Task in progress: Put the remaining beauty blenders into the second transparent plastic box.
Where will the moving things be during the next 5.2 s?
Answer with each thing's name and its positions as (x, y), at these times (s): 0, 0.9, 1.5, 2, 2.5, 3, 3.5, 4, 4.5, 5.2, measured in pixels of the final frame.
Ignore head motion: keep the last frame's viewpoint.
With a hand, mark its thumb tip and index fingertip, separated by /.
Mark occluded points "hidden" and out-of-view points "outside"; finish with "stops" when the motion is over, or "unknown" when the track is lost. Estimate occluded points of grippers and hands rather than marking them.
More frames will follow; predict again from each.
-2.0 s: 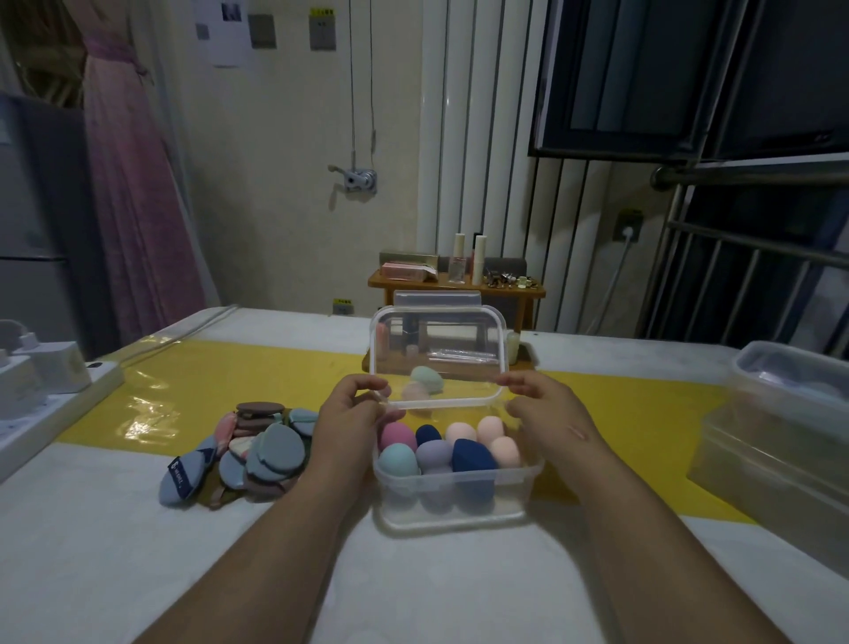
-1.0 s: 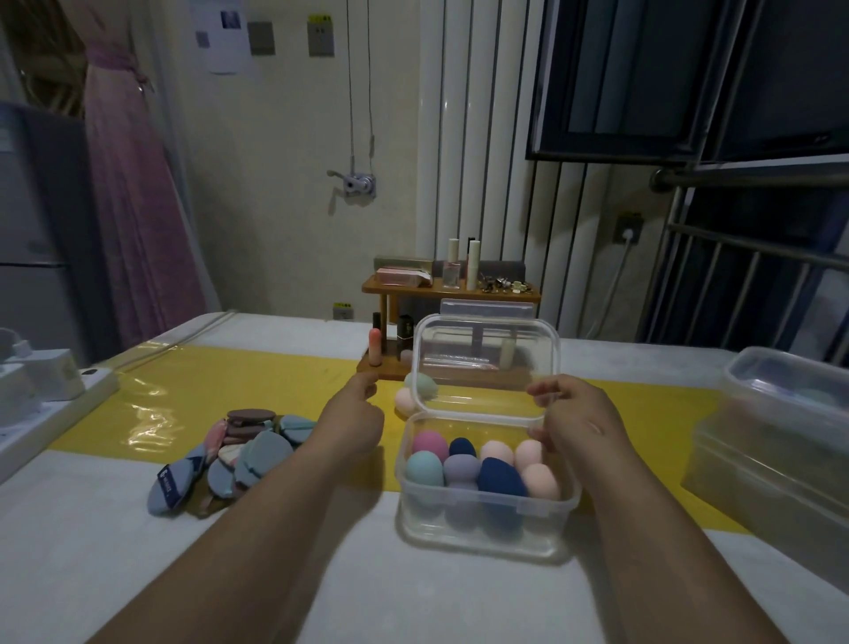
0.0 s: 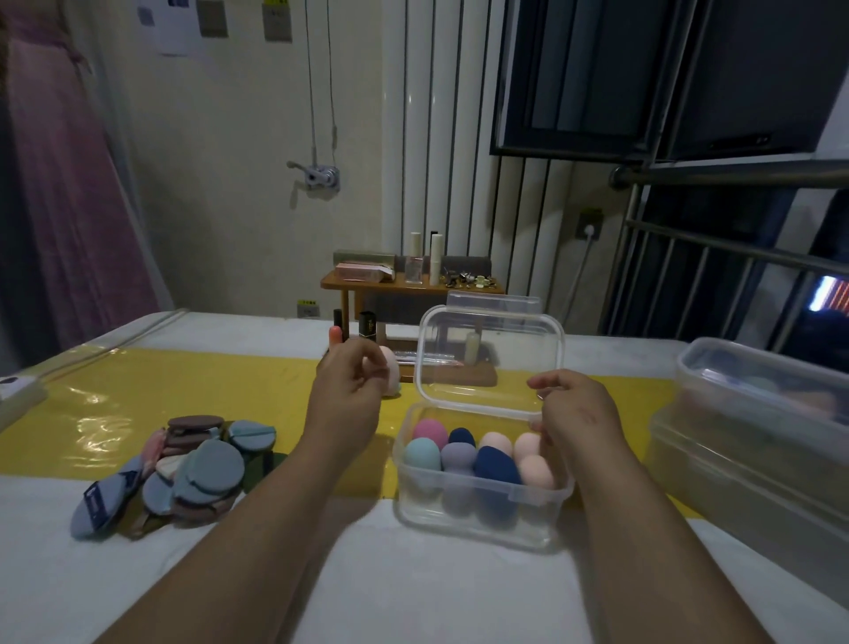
clear hinged box with pink, teal and navy blenders: (482, 475) (484, 474) (484, 477) (484, 479) (482, 477) (481, 478) (471, 475) (443, 470) (418, 476) (419, 482)
pale pink beauty blender: (385, 369) (438, 429) (432, 455) (432, 485) (431, 491) (344, 503) stops
mint green beauty blender: (382, 383) (382, 383) (382, 383) (382, 383) (382, 383) (379, 381) (377, 379) (382, 400) (392, 437) (394, 492)
left hand: (383, 372)/(389, 363) (441, 433)/(453, 416) (431, 454)/(445, 450) (422, 449)/(442, 464) (440, 458)/(441, 463) (447, 425)/(456, 431) (396, 405)/(398, 368) (346, 372)/(351, 370) (385, 439)/(417, 417) (385, 464)/(414, 469)
right hand: (554, 414)/(529, 382) (553, 400)/(525, 379) (553, 398)/(525, 379) (550, 397)/(524, 379) (549, 402)/(525, 378) (551, 397)/(525, 378) (541, 408)/(521, 379) (515, 402)/(499, 376) (477, 410)/(462, 375) (477, 418)/(461, 377)

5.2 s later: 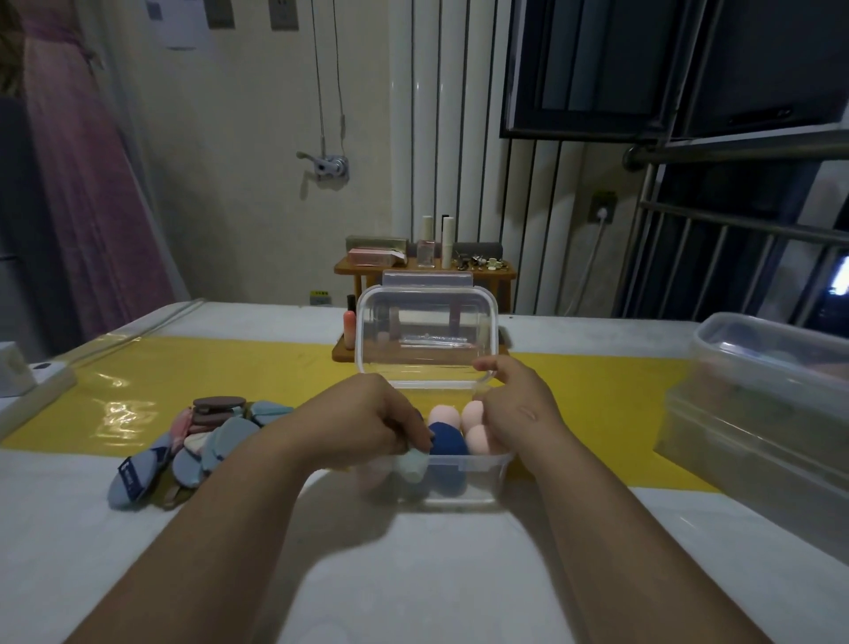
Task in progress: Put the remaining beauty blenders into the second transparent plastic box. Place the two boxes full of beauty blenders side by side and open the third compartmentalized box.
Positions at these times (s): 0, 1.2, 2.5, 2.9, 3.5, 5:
clear hinged box with pink, teal and navy blenders: (435, 458) (434, 455) (429, 426) (428, 420) (429, 399) (439, 402)
mint green beauty blender: (413, 462) (415, 472) (417, 433) stops
clear lidded box with peach and navy blenders: (779, 365) (779, 365) (779, 365) (779, 365) (779, 365) outside
left hand: (403, 438)/(431, 443) (414, 445)/(422, 450) (376, 379)/(380, 373) (409, 378)/(397, 369) (414, 428)/(403, 358) (676, 393)/(701, 381)
right hand: (492, 396)/(475, 357) (494, 395)/(480, 369) (485, 367)/(475, 362) (442, 387)/(461, 359) (445, 437)/(462, 356) outside

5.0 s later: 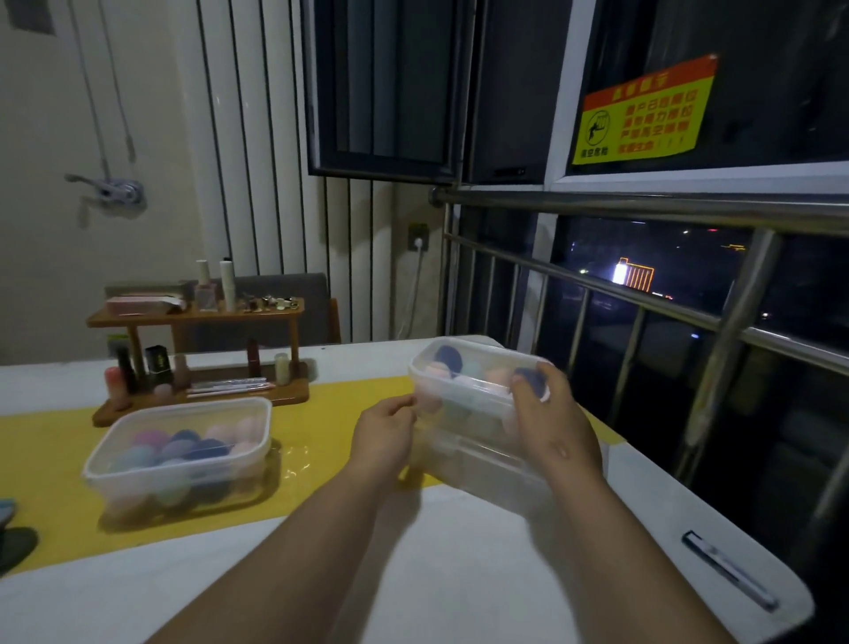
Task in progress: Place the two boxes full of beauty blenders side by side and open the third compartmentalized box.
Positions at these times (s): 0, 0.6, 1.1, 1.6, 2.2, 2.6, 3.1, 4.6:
clear hinged box with pink, teal and navy blenders: (186, 459) (147, 463) (108, 454) (52, 449) (60, 447) stops
clear lidded box with peach and navy blenders: (478, 385) (355, 386) (262, 383) (210, 385) (234, 423) (237, 423) (231, 420) (231, 420)
clear compartment box with yellow handle: (494, 461) (494, 461) (494, 461) (494, 461) (494, 461) (494, 461) (423, 446) (209, 507)
left hand: (411, 409)/(427, 396) (280, 423)/(273, 406) (221, 439)/(218, 410) (167, 433)/(161, 402) (173, 435)/(170, 401) (182, 439)/(178, 403) (307, 423)/(324, 398) (118, 562)/(120, 490)
right hand: (522, 373)/(533, 358) (409, 364)/(416, 347) (281, 398)/(330, 344) (238, 392)/(275, 354) (275, 427)/(297, 394) (274, 437)/(299, 388) (347, 446)/(367, 397) (214, 564)/(202, 502)

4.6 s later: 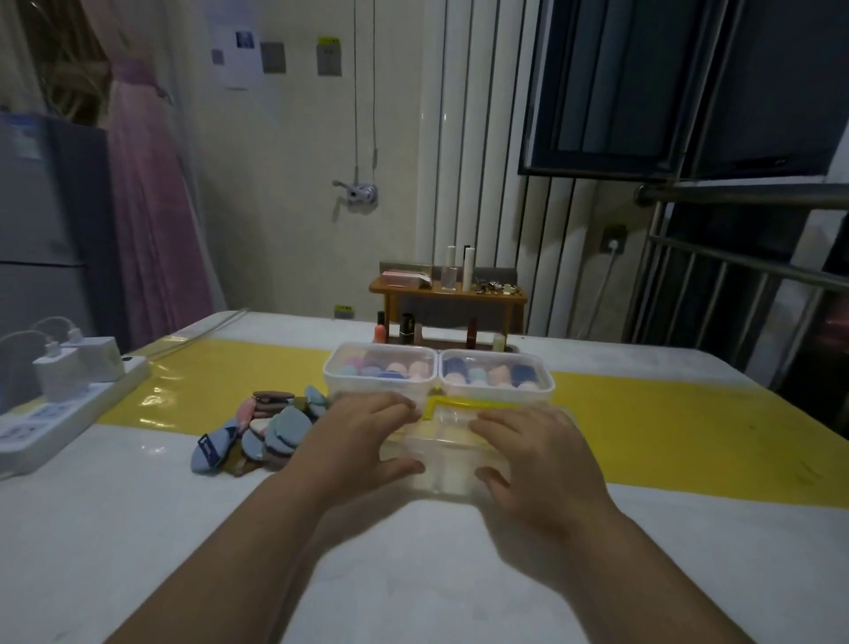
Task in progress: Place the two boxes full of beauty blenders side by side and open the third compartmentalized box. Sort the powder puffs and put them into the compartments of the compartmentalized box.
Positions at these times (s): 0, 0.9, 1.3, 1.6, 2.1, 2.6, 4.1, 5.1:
clear compartment box with yellow handle: (458, 449) (443, 461) (444, 465) (439, 459) (440, 461) (441, 462) (425, 446) (451, 458)
left hand: (422, 465)/(419, 413) (410, 426)/(398, 406) (410, 420)/(395, 387) (381, 398)/(367, 362) (351, 416)/(361, 399) (345, 436)/(366, 375) (344, 434)/(309, 377) (327, 425)/(318, 413)
right hand: (485, 491)/(475, 439) (502, 433)/(504, 407) (500, 424)/(507, 398) (508, 420)/(517, 392) (559, 390)/(557, 406) (525, 420)/(538, 361) (422, 404)/(419, 391) (448, 427)/(438, 395)

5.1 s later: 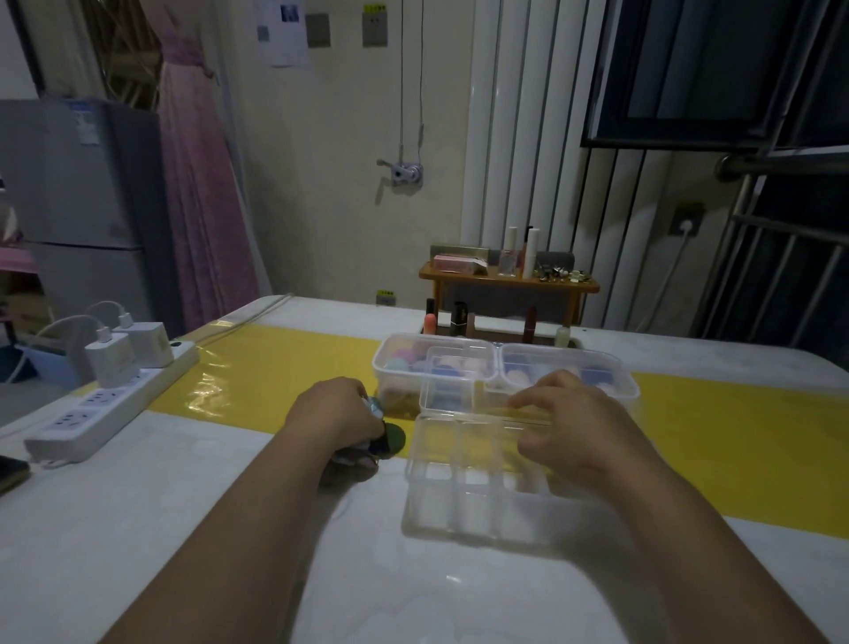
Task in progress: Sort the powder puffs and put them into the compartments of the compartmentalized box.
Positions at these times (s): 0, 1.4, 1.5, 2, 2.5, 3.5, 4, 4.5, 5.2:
clear compartment box with yellow handle: (531, 483) (561, 490) (564, 490) (564, 491) (566, 490) stops
brown round powder puff: hidden hidden hidden hidden hidden (447, 376) (474, 417) (461, 453) (451, 456)
light teal powder puff: (374, 408) (411, 410) (412, 407) hidden hidden (420, 437) (420, 437) (420, 447) (420, 461)
left hand: (376, 423)/(366, 409) (435, 421)/(405, 385) (434, 406)/(406, 391) (416, 397)/(417, 392) (419, 423)/(430, 400) (439, 377)/(443, 345) (431, 402)/(439, 399) (439, 425)/(463, 407) (420, 437)/(428, 430)
right hand: (516, 436)/(502, 398) (544, 435)/(525, 396) (543, 435)/(524, 395) (541, 435)/(524, 394) (544, 435)/(524, 393) (469, 373)/(470, 366) (494, 397)/(480, 397) (471, 426)/(454, 431) (475, 428)/(449, 431)

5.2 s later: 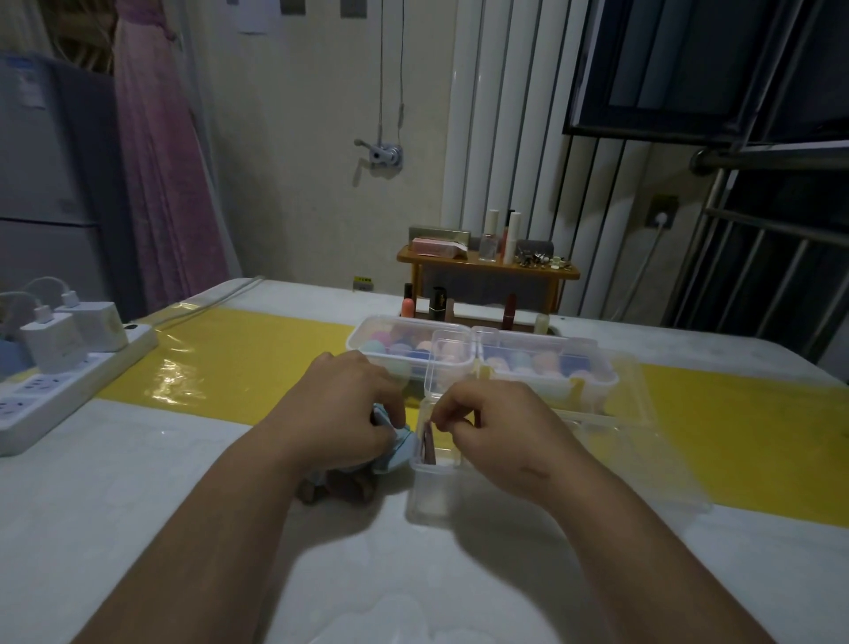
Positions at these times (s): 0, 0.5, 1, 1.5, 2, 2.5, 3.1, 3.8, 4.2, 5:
grey-blue round powder puff: hidden hidden (404, 424) (402, 383) (432, 379) (453, 396) (447, 430) (439, 444) stops
light teal powder puff: (395, 450) (395, 442) (395, 434) (395, 426) (395, 426) (395, 426) (395, 426) (395, 426) (395, 424) (404, 389)
left hand: (395, 425)/(405, 417) (412, 462)/(395, 434) (413, 410)/(390, 410) (395, 364)/(385, 372) (416, 368)/(421, 364) (408, 367)/(411, 363) (399, 365)/(406, 359) (374, 387)/(401, 370) (408, 418)/(405, 389) (407, 386)/(396, 390)
right hand: (453, 416)/(427, 419) (478, 397)/(449, 394) (476, 399)/(444, 396) (477, 389)/(449, 381) (465, 380)/(443, 377) (472, 386)/(456, 389) (455, 407)/(437, 414) (457, 401)/(435, 395) (465, 391)/(443, 386) (464, 392)/(442, 388)

